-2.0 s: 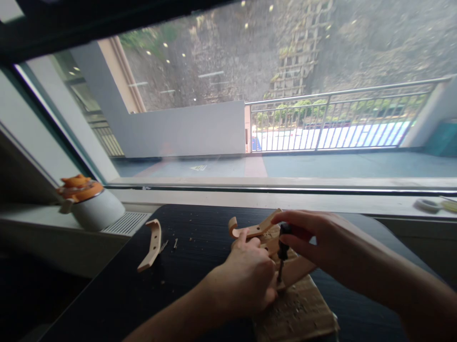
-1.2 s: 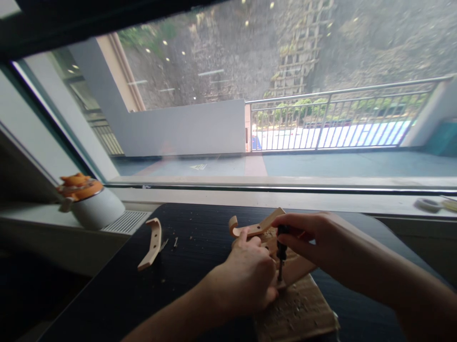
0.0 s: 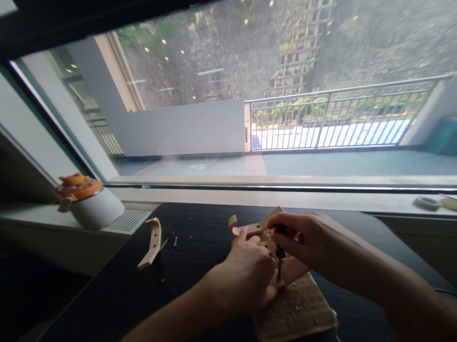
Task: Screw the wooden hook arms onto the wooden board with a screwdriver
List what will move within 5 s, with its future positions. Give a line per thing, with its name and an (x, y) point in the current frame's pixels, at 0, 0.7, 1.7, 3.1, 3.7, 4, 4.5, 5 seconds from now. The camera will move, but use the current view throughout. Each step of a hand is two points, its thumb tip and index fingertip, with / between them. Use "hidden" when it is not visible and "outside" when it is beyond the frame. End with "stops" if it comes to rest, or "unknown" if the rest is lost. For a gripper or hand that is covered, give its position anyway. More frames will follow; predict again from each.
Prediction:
right hand: (274, 237)/(267, 239) (279, 239)/(272, 244) (289, 240)/(270, 234) (287, 239)/(277, 241) (287, 241)/(269, 241) (282, 239)/(268, 241) (278, 236)/(272, 241) (283, 245)/(262, 243)

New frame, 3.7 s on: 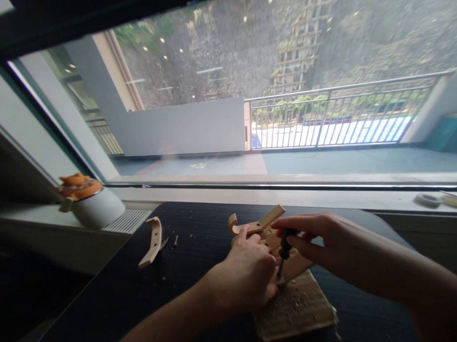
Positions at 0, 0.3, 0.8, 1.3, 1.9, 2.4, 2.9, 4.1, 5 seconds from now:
black-handled screwdriver: (284, 250) (283, 249) (282, 247) (282, 252) (282, 250) (282, 250) (281, 249) (281, 251) (269, 223)
wooden board with hook arms attached: (271, 250) (271, 250) (272, 251) (273, 252) (274, 252) (273, 251) (272, 252) (272, 253) (257, 228)
left hand: (277, 285)/(269, 280) (277, 286)/(268, 280) (278, 286)/(268, 281) (278, 284)/(273, 279) (277, 287)/(268, 281) (278, 284)/(271, 278) (278, 283)/(271, 277) (278, 285)/(269, 281) (265, 261)/(258, 252)
right hand: (286, 239)/(268, 239) (281, 237)/(267, 239) (277, 234)/(272, 239) (282, 242)/(262, 241) (280, 238)/(268, 241) (277, 238)/(264, 237) (278, 237)/(263, 234) (283, 244)/(276, 246) (272, 217)/(256, 213)

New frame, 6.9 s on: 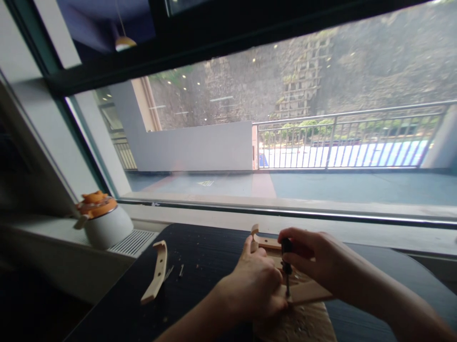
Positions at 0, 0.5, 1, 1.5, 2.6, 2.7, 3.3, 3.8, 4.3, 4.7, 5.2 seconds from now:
right hand: (285, 254)/(277, 249) (286, 251)/(272, 241) (283, 246)/(277, 245) (288, 250)/(273, 239) (292, 250)/(277, 243) (293, 249)/(279, 243) (289, 253)/(274, 243) (293, 250)/(281, 246) (294, 253)/(276, 245) (293, 251)/(282, 247) (293, 255)/(274, 252)

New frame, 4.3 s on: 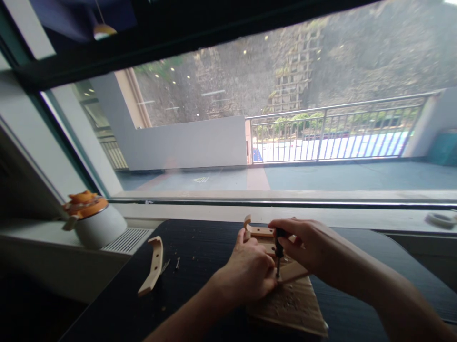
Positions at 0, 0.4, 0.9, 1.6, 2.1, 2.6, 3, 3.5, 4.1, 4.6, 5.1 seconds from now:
right hand: (281, 238)/(265, 232) (281, 236)/(271, 233) (280, 239)/(263, 238) (280, 234)/(271, 235) (281, 235)/(270, 232) (280, 233)/(272, 231) (277, 232)/(269, 235) (279, 233)/(275, 234) (279, 238)/(273, 243) (279, 232)/(271, 233) (279, 232)/(266, 228)

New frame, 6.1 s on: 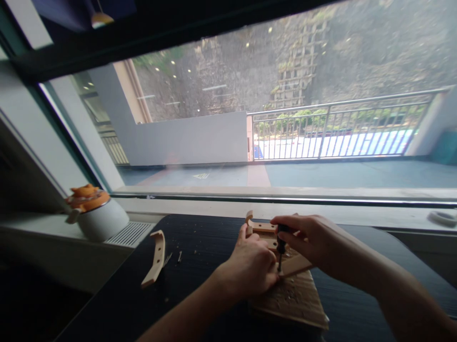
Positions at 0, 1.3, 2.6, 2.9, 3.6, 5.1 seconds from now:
right hand: (280, 233)/(273, 236) (279, 229)/(270, 224) (281, 230)/(268, 227) (283, 233)/(265, 223) (282, 232)/(268, 227) (284, 235)/(268, 227)

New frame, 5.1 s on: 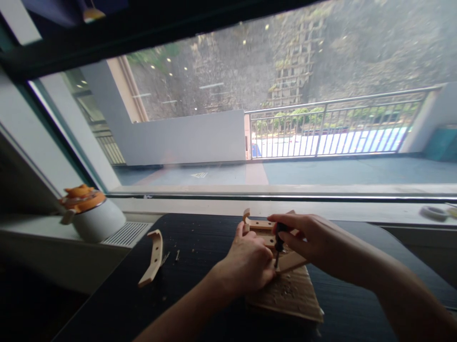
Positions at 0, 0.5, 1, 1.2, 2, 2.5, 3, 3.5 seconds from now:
right hand: (280, 232)/(264, 224) (278, 229)/(271, 231) (277, 232)/(262, 231) (279, 231)/(263, 223) (275, 233)/(268, 238) (275, 227)/(276, 236) (274, 229)/(268, 233) (273, 226)/(270, 232)

